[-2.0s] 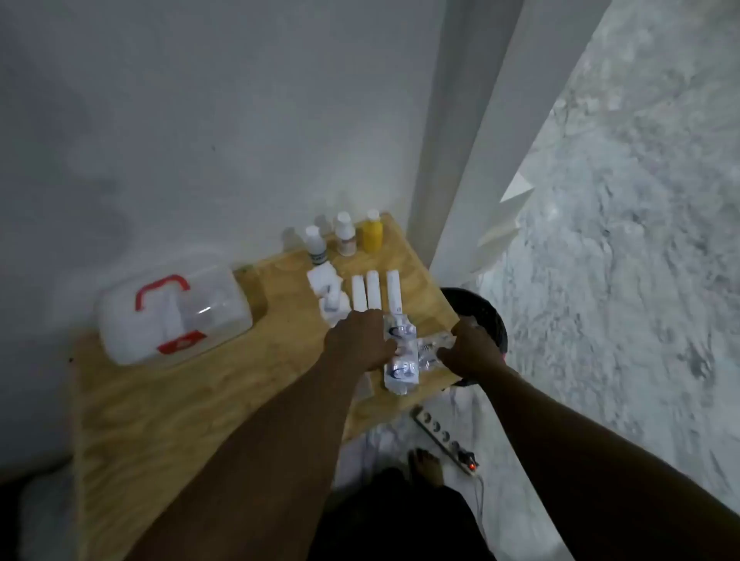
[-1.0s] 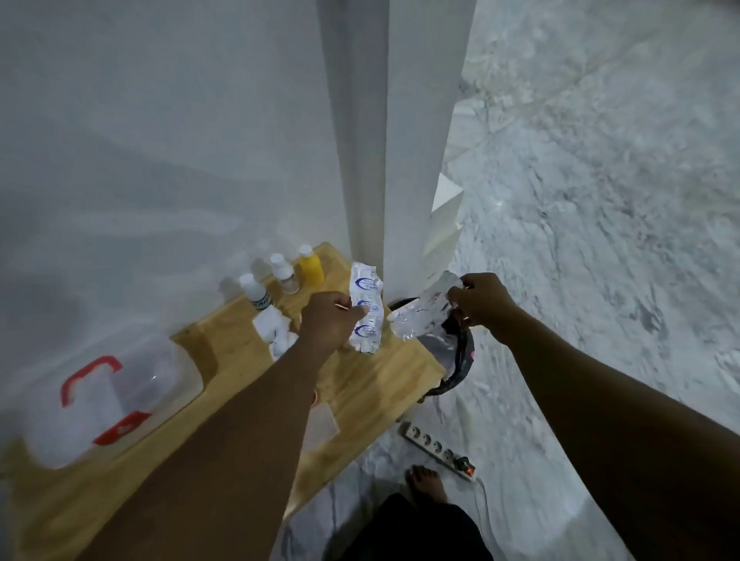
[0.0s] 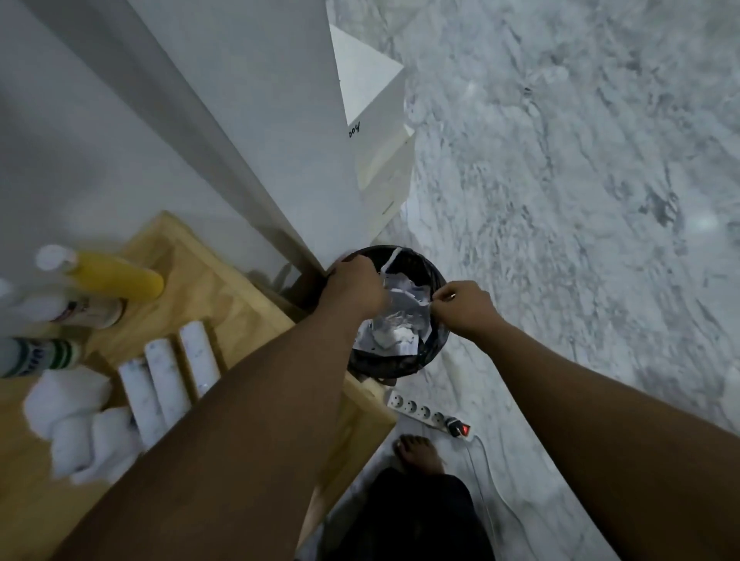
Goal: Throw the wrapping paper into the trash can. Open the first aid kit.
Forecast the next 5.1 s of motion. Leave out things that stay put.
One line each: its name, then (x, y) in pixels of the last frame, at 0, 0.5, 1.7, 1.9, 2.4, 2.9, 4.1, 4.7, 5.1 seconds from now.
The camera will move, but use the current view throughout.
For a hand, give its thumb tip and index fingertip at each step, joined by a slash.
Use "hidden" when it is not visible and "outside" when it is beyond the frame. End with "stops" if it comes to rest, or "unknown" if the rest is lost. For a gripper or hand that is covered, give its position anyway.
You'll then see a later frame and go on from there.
clear crinkled wrapper: (407, 312) (379, 339) hidden hidden hidden hidden hidden hidden hidden
left hand: (384, 296)/(364, 293) (339, 278)/(328, 282) outside outside outside outside outside outside outside
right hand: (435, 302)/(437, 310) (392, 271)/(393, 281) outside outside outside outside outside outside unknown

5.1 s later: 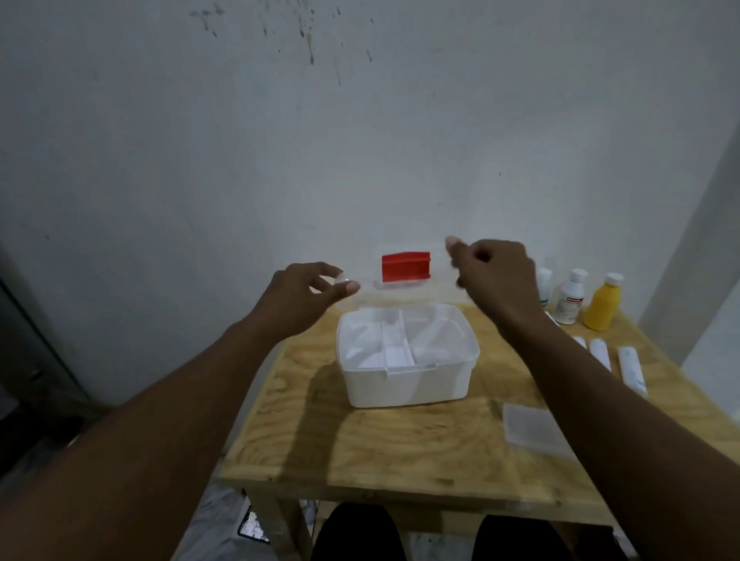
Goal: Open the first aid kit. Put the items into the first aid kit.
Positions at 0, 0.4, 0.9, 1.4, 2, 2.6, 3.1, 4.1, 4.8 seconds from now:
first aid box with red handle and latch: (407, 355) (407, 349) (411, 365) (408, 361) (408, 367) (404, 366) (401, 366) stops
flat translucent plastic case: (535, 430) (535, 430) (535, 430) (535, 430) (552, 437) (492, 283) (421, 346) (421, 364) (418, 371)
left hand: (359, 281)/(344, 276) (344, 242)/(336, 257) (356, 288)/(344, 287) (357, 311)/(340, 308) (345, 346)/(340, 339) (336, 343)/(340, 347) (338, 345)/(340, 349) stops
right hand: (453, 235)/(453, 268) (451, 265)/(453, 252) (440, 300)/(439, 300) (456, 296)/(460, 308) (532, 453)/(532, 400) (466, 282)/(499, 274) (414, 360)/(430, 337) (417, 334)/(422, 348) (400, 300)/(394, 345)

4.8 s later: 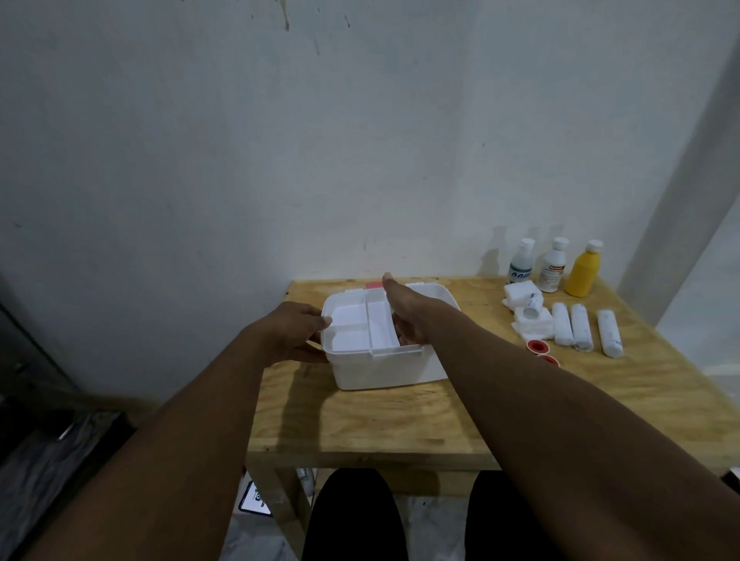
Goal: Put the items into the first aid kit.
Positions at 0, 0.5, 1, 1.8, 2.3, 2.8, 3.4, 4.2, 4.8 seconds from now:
white tape roll: (531, 311) hidden hidden (536, 299) (475, 290) (409, 280) (374, 335) (391, 326) (391, 326)
left hand: (330, 323)/(330, 327) (337, 316)/(324, 307) (424, 289)/(410, 268) (472, 308)/(462, 285) (458, 294)/(440, 280) (354, 300)/(348, 284) (323, 317)/(321, 297) (342, 306)/(337, 285) (508, 319)/(519, 308)
right hand: (387, 273)/(383, 318) (422, 275)/(428, 289) (534, 276)/(533, 284) (532, 307)/(526, 295) (527, 281)/(527, 279) (415, 281)/(419, 293) (360, 328)/(376, 324) (504, 281)/(501, 285) (550, 367)/(555, 362)

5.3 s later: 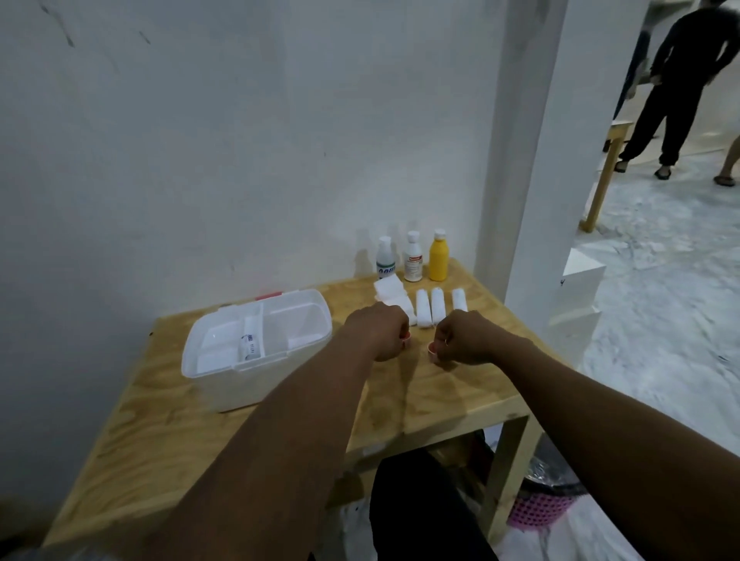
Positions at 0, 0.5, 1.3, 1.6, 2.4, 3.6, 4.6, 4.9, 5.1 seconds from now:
red and white tape roll: (406, 340) (402, 322) (231, 296) (236, 299) (253, 316) stops
red and white tape roll: (434, 353) (432, 318) (245, 324) (245, 330) stops
white gauze pad: (390, 287) (390, 287) (390, 287) (390, 287) (390, 287) (394, 288) (211, 269) (185, 301) (201, 304)
white gauze pad: (400, 304) (400, 304) (400, 304) (400, 304) (400, 304) (403, 306) (248, 301) (201, 355) (201, 361)
left hand: (404, 339)/(402, 331) (403, 319)/(395, 318) (238, 298)/(230, 297) (244, 299)/(235, 298) (249, 316)/(249, 313) (384, 299)/(384, 294) (196, 274)/(199, 267) (167, 307)/(172, 299) (181, 311)/(189, 305)
right hand: (432, 350)/(441, 354) (428, 320)/(441, 321) (240, 325)/(243, 316) (244, 326)/(242, 324) (293, 301)/(287, 306) (415, 301)/(411, 299) (262, 293)/(262, 294) (209, 351)/(208, 344) (208, 357)/(206, 354)

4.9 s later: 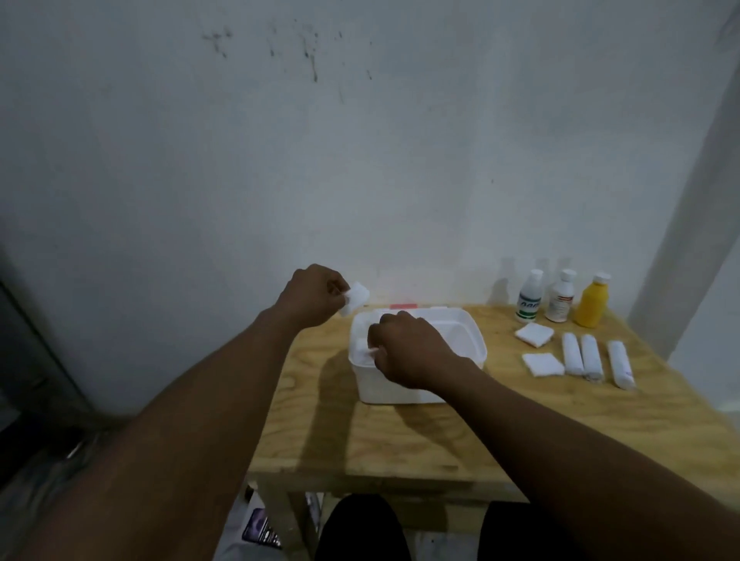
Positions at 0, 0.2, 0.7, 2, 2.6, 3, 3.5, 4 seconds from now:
white gauze pad: (355, 297) (367, 302) (375, 328) (368, 327) hidden hidden hidden hidden
white gauze pad: (534, 334) (534, 334) (534, 334) (546, 334) (512, 271) (377, 275) (378, 314) (378, 329)
white gauze pad: (542, 364) (542, 364) (542, 364) (537, 364) (524, 308) (459, 326) (372, 351) (375, 354)
left hand: (342, 299)/(346, 293) (353, 306)/(358, 301) (363, 330)/(369, 323) (527, 346)/(536, 342) (505, 275)/(503, 268) (374, 281)/(371, 278) (369, 315)/(374, 313) (369, 325)/(375, 320)
right hand: (378, 346)/(373, 340) (376, 351)/(369, 348) (417, 330)/(410, 336) (552, 359)/(542, 356) (540, 312)/(536, 316) (404, 320)/(400, 319) (383, 357)/(377, 349) (387, 357)/(376, 349)

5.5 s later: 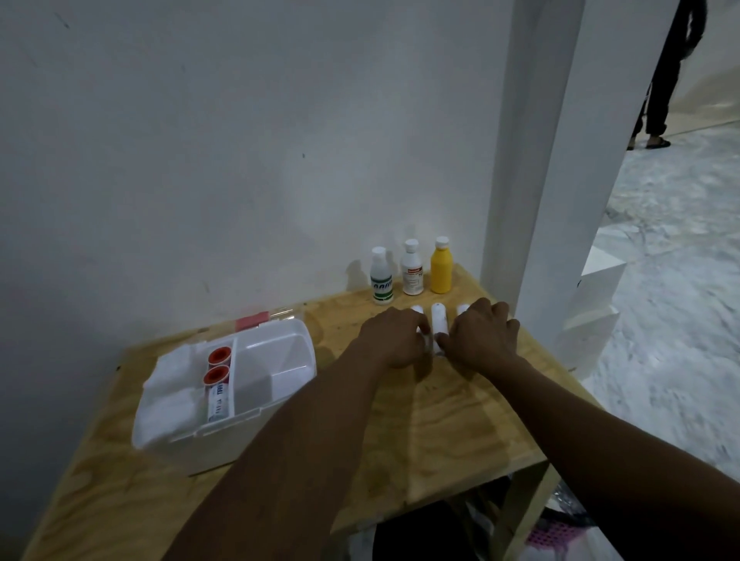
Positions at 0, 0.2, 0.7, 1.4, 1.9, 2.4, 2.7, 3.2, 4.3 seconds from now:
white bandage roll: (420, 322) (412, 326) (381, 291) (241, 378) (248, 395) (249, 398) (249, 398) hidden hidden
white bandage roll: (439, 325) (431, 324) (424, 281) (274, 363) (270, 390) (267, 392) (267, 392) hidden hidden
white bandage roll: (464, 310) (464, 310) (464, 310) (464, 310) (464, 310) (464, 310) hidden hidden (415, 303)
white bottle with green label: (382, 275) (382, 275) (382, 275) (382, 275) (382, 275) (382, 275) (382, 275) (382, 275) (362, 280)
left hand: (429, 336)/(428, 328) (422, 342)/(417, 335) (373, 303)/(370, 284) (232, 373)/(227, 350) (250, 417)/(249, 382) (259, 384)/(257, 361) (306, 339)/(300, 335) (363, 315)/(359, 292) (365, 254)/(359, 240)
right hand: (437, 335)/(465, 323) (436, 338)/(461, 332) (431, 297)/(442, 296) (259, 364)/(263, 333) (261, 399)/(266, 375) (283, 377)/(277, 354) (360, 330)/(356, 319) (424, 333)/(432, 319) (407, 302)/(421, 291)

